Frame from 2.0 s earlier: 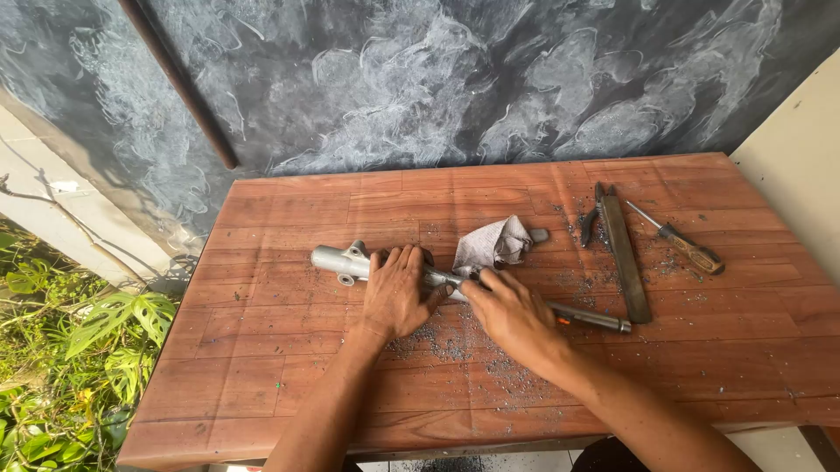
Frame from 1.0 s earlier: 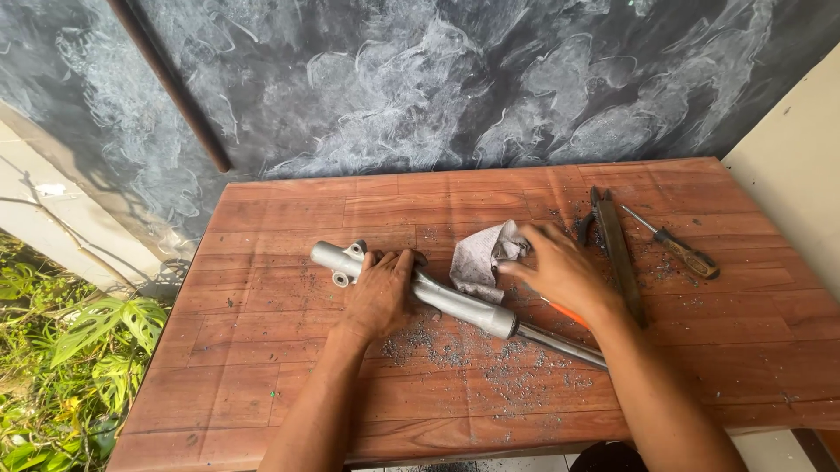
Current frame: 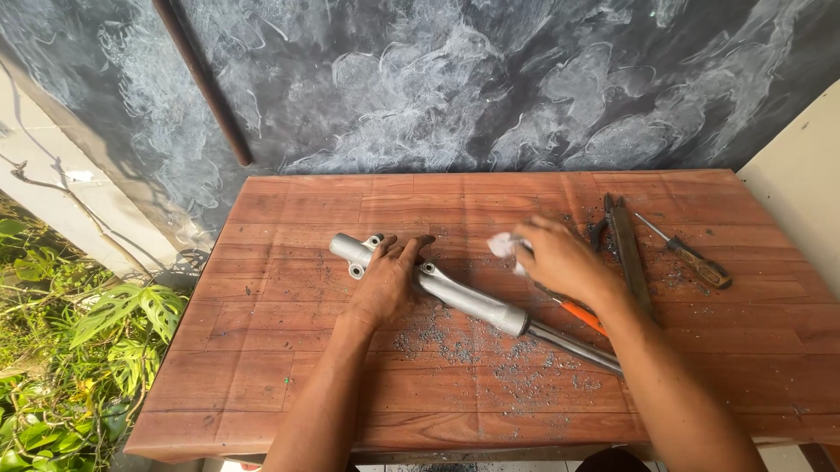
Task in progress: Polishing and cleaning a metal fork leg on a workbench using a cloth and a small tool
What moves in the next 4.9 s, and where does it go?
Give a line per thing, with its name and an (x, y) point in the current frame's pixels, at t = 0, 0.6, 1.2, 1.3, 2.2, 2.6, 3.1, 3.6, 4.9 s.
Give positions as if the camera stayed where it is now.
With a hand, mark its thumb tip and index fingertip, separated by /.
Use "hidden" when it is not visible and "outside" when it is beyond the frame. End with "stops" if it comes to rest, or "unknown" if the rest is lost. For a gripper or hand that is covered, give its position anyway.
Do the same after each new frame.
crumpled grey cloth: (508, 248) (522, 261) (520, 248) (523, 254) (533, 255) stops
orange-handled cutter tool: (577, 312) (577, 312) (577, 312) (577, 312) (531, 291) (496, 297) hidden hidden (480, 303)
left hand: (425, 302)/(430, 240) (441, 312)/(438, 268) (457, 316)/(452, 283) (455, 317)/(451, 284) (454, 323)/(447, 274) (454, 317)/(449, 278) (461, 317)/(446, 278) (469, 310)/(443, 277) (461, 308)/(442, 281)
right hand: (517, 256)/(511, 244) (526, 265)/(510, 256) (540, 265)/(525, 244) (548, 266)/(538, 236) (522, 296)/(508, 279) (502, 302)/(479, 280) (503, 316)/(488, 306) (498, 315)/(484, 311) (493, 323)/(480, 317)

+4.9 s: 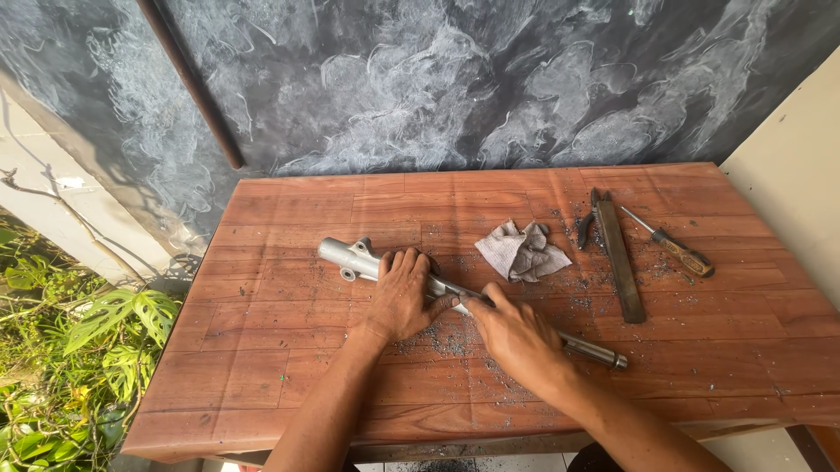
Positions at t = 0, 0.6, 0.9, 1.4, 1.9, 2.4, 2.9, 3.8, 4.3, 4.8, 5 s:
orange-handled cutter tool: (470, 296) (472, 297) hidden hidden hidden hidden (530, 279) (533, 282) (585, 275) (605, 285) (609, 281)
left hand: (453, 303)/(433, 277) (461, 304)/(428, 275) (461, 310)/(434, 277) (464, 307)/(434, 278) (465, 308)/(433, 277) (463, 299)/(434, 278) (436, 307)/(431, 266) (429, 294)/(424, 265) (445, 295)/(444, 276) (464, 294)/(487, 277) (461, 304)/(467, 283)
right hand: (483, 315)/(471, 311) (480, 318)/(470, 304) (495, 308)/(486, 309) (493, 315)/(480, 311) (499, 305)/(487, 306) (495, 318)/(479, 306) (476, 270)/(461, 265) (459, 272)/(455, 271) (507, 276)/(500, 272) (524, 271)/(515, 266) (522, 274)/(511, 270)

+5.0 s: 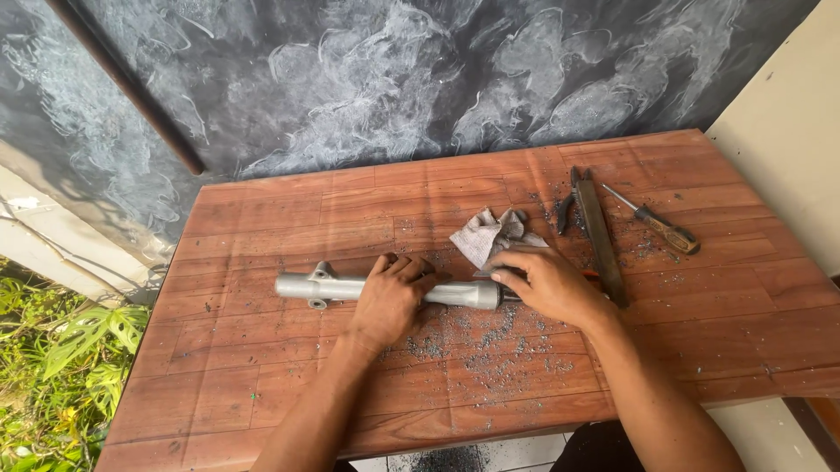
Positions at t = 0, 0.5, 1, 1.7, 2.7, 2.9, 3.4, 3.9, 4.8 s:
orange-handled cutter tool: (584, 274) (540, 248) (557, 251) (535, 242) (520, 221) (521, 219) (532, 223) (533, 224) (538, 231)
right hand: (495, 271)/(484, 267) (466, 271)/(454, 269) (479, 271)/(469, 270) (465, 273)/(452, 272) (468, 273)/(454, 274) (469, 273)/(456, 274) (478, 273)/(464, 275) (480, 272)/(463, 272) (481, 272)/(462, 267)

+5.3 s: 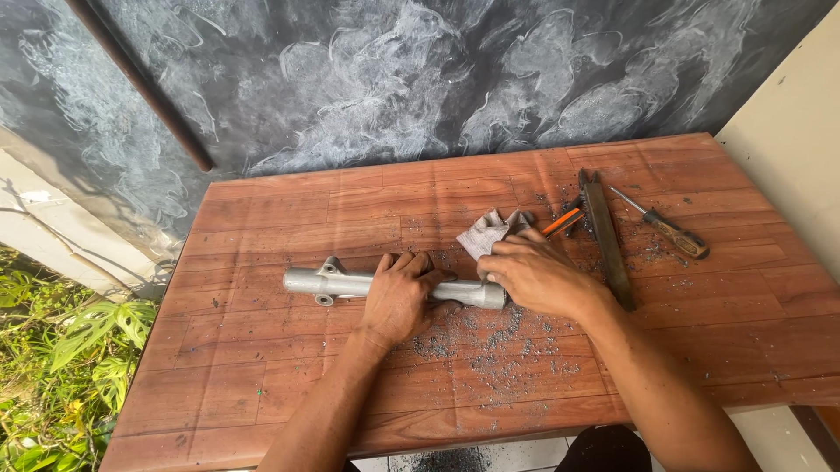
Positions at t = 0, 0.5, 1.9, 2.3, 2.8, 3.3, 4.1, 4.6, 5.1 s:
orange-handled cutter tool: (549, 231) (523, 227) (585, 256) (567, 253) (574, 256) (581, 259) (587, 299) (573, 351) (480, 294)
right hand: (490, 275)/(471, 270) (473, 275)/(454, 275) (508, 286)/(486, 279) (501, 289)/(486, 285) (505, 280)/(477, 265) (517, 289)/(490, 290) (521, 308)/(491, 304) (506, 327)/(476, 294) (480, 318)/(463, 287)

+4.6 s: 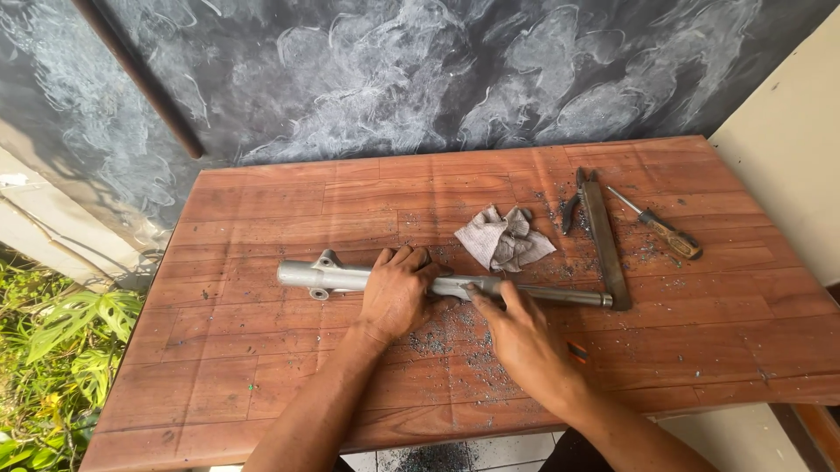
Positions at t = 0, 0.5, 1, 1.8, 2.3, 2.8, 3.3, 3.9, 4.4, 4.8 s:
orange-handled cutter tool: (568, 347) (477, 289) (475, 288) (473, 289) (472, 288) (475, 286) (476, 285) (479, 284) (483, 281) (484, 272)
left hand: (448, 303)/(440, 272) (442, 293)/(440, 268) (439, 292)/(435, 268) (439, 293)/(435, 267) (435, 289)/(432, 267) (432, 290)/(430, 269) (432, 289)/(431, 267) (434, 285)/(431, 268) (430, 279)/(433, 268) (435, 288)/(432, 268)
right hand: (502, 323)/(472, 289) (476, 313)/(459, 282) (476, 314)/(461, 290) (475, 306)/(463, 287) (469, 310)/(456, 291) (472, 309)/(453, 288) (478, 307)/(464, 283) (478, 310)/(464, 287) (483, 305)/(469, 280) (479, 299)/(467, 272)

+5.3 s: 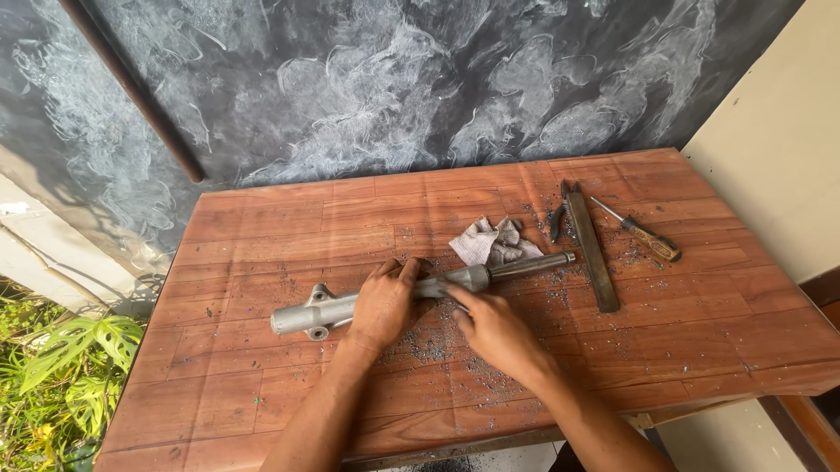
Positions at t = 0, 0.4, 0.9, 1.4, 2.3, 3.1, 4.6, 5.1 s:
orange-handled cutter tool: (458, 303) (493, 281) (542, 250) (525, 251) (545, 250) (526, 246) (550, 265) (559, 264)
left hand: (427, 306)/(418, 272) (436, 299)/(450, 286) (436, 308)/(433, 287) (432, 315)/(430, 289) (436, 316)/(431, 289) (422, 315)/(421, 291) (408, 306)/(411, 277) (432, 295)/(432, 271)
right hand: (461, 317)/(447, 289) (498, 291)/(482, 263) (481, 267)/(466, 260) (468, 280)/(446, 271) (490, 278)/(469, 269) (474, 278)/(455, 270) (472, 285)/(464, 255) (491, 270)/(474, 264)

